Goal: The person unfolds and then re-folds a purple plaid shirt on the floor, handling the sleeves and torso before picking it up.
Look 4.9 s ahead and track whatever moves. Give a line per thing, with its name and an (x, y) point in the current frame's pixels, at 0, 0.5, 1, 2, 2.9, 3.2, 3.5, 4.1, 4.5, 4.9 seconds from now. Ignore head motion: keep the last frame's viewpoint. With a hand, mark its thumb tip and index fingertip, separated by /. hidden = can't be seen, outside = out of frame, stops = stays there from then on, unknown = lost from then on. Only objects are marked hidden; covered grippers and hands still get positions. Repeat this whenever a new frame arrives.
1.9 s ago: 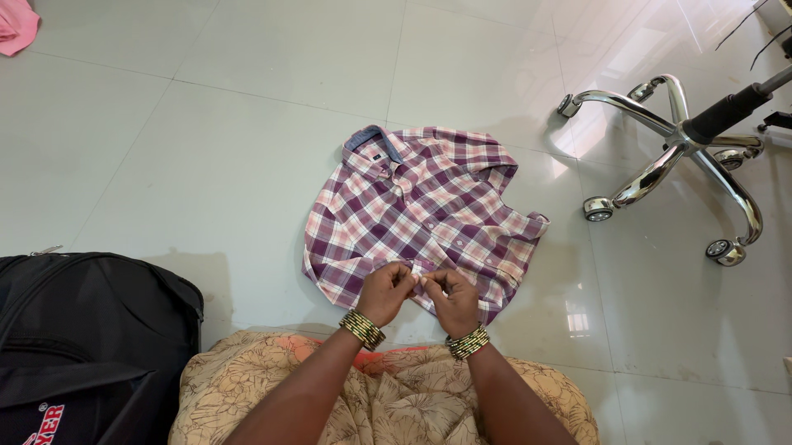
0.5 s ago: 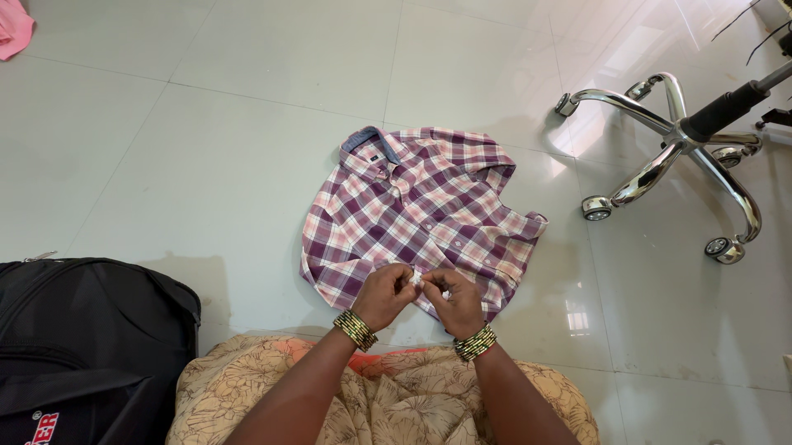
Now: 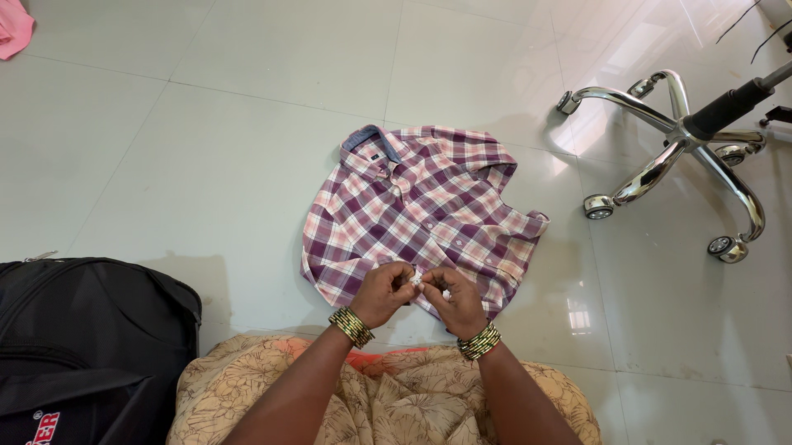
left hand: (417, 285)/(411, 285) (416, 285)/(407, 291) (415, 282)/(411, 288) (436, 296)/(421, 290) (413, 271)/(409, 265) (422, 284)/(417, 278) (411, 293)/(413, 288) (414, 291)/(410, 280) (412, 288)/(408, 273) (412, 286)/(406, 273)
right hand: (422, 287)/(424, 280) (423, 284)/(427, 279) (415, 296)/(419, 281) (461, 269)/(450, 260) (430, 277)/(429, 271) (435, 276)/(431, 271) (453, 264)/(451, 257) (423, 287)/(422, 267) (421, 287)/(425, 263) (422, 289)/(427, 264)

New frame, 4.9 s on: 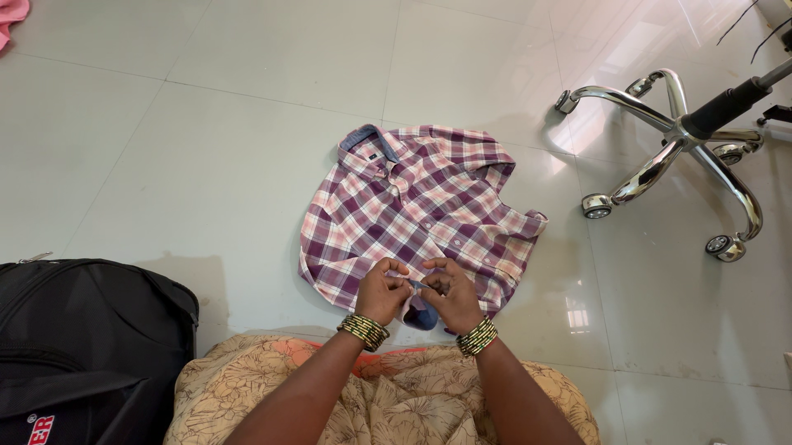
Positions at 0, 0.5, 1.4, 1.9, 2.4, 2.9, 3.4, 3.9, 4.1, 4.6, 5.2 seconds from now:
purple plaid shirt: (416, 218) (414, 218) (416, 217) (415, 218) (416, 218) (416, 215) (414, 217) (414, 222) (399, 239) (392, 239) (372, 239)
left hand: (411, 288)/(405, 274) (410, 285)/(405, 275) (409, 283)/(398, 270) (407, 286)/(392, 272) (407, 285)/(392, 270) (402, 283)/(389, 270) (404, 282)/(397, 272) (319, 233)/(309, 233) (355, 249)/(342, 238) (377, 305)/(367, 277) (359, 317)/(331, 280)
right hand: (422, 290)/(427, 265) (428, 282)/(429, 270) (413, 291)/(427, 271) (415, 292)/(429, 266) (419, 288)/(433, 269) (413, 288)/(421, 272) (420, 284)/(423, 272) (429, 293)/(458, 265) (376, 326)/(368, 313) (454, 267)/(467, 261) (452, 241)/(465, 247)

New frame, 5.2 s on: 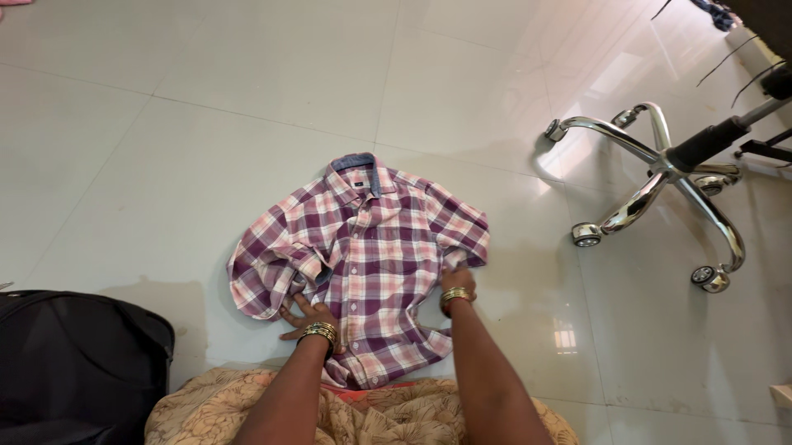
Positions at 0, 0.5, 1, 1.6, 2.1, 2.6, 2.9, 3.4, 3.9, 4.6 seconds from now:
left hand: (343, 346)/(315, 305) (334, 324)/(314, 303) (411, 331)/(405, 323) (401, 305)/(404, 299) (403, 308)/(400, 292) (407, 312)/(400, 287) (410, 311)/(401, 289) (422, 321)/(415, 313) (411, 307)/(411, 307) (414, 312)/(414, 314)
right hand: (442, 266)/(455, 272) (556, 267)/(544, 265) (481, 281)/(479, 279) (431, 307)/(431, 296) (418, 323)/(421, 304) (419, 313)/(425, 297) (418, 316)/(427, 291) (431, 312)/(433, 287) (425, 315)/(432, 300) (424, 313)/(432, 291)

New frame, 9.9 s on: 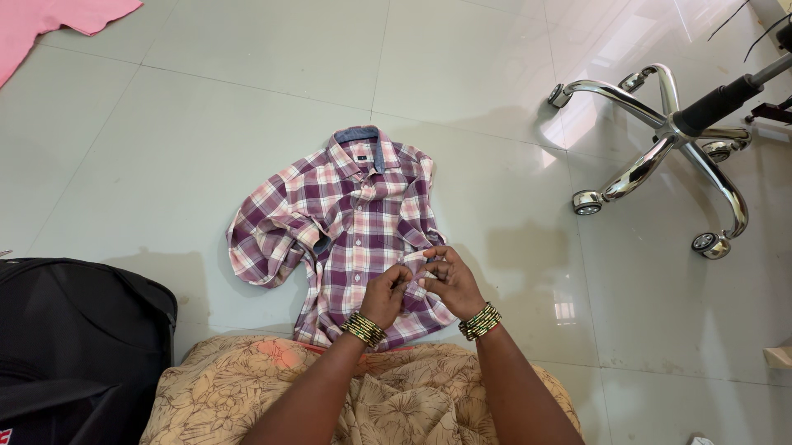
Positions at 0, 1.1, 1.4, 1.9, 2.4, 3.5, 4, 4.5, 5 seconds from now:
left hand: (407, 281)/(409, 279) (406, 280)/(408, 278) (408, 274)/(406, 279) (401, 275)/(387, 254) (404, 279)/(387, 261) (405, 281)/(392, 262) (411, 291)/(403, 270) (413, 287)/(406, 271) (399, 281)/(392, 276)
right hand: (421, 282)/(425, 256) (416, 279)/(425, 254) (413, 281)/(417, 262) (407, 283)/(415, 257) (410, 282)/(415, 263) (418, 280)/(425, 257) (420, 265)/(427, 254) (450, 257)/(446, 247) (642, 269)/(649, 264)

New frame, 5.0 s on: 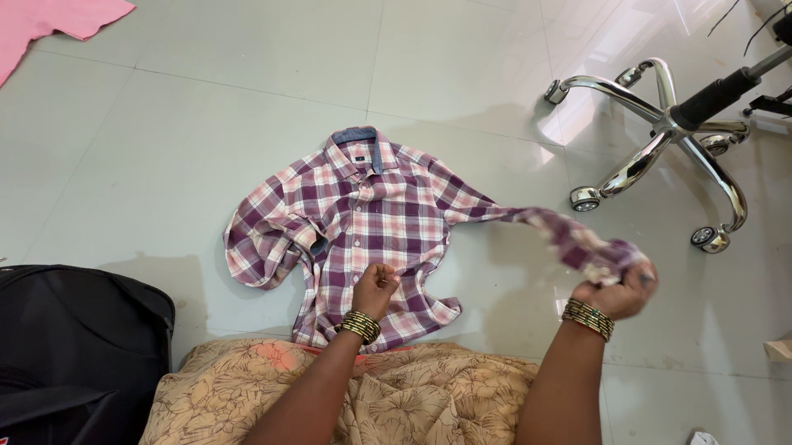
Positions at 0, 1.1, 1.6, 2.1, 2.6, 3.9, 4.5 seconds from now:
purple plaid shirt: (364, 237) (374, 248) (376, 260) (375, 264) (381, 272) (661, 158) (416, 199)
left hand: (398, 280)/(392, 274) (409, 361)/(416, 334) (379, 259)/(374, 254) (317, 208)/(292, 184) (313, 194)/(309, 194) outside (364, 246)/(344, 214)
right hand: (642, 265)/(648, 260) (446, 278)/(450, 259) (457, 234)/(467, 217) (437, 233)/(465, 216) (481, 218)/(489, 209) unknown

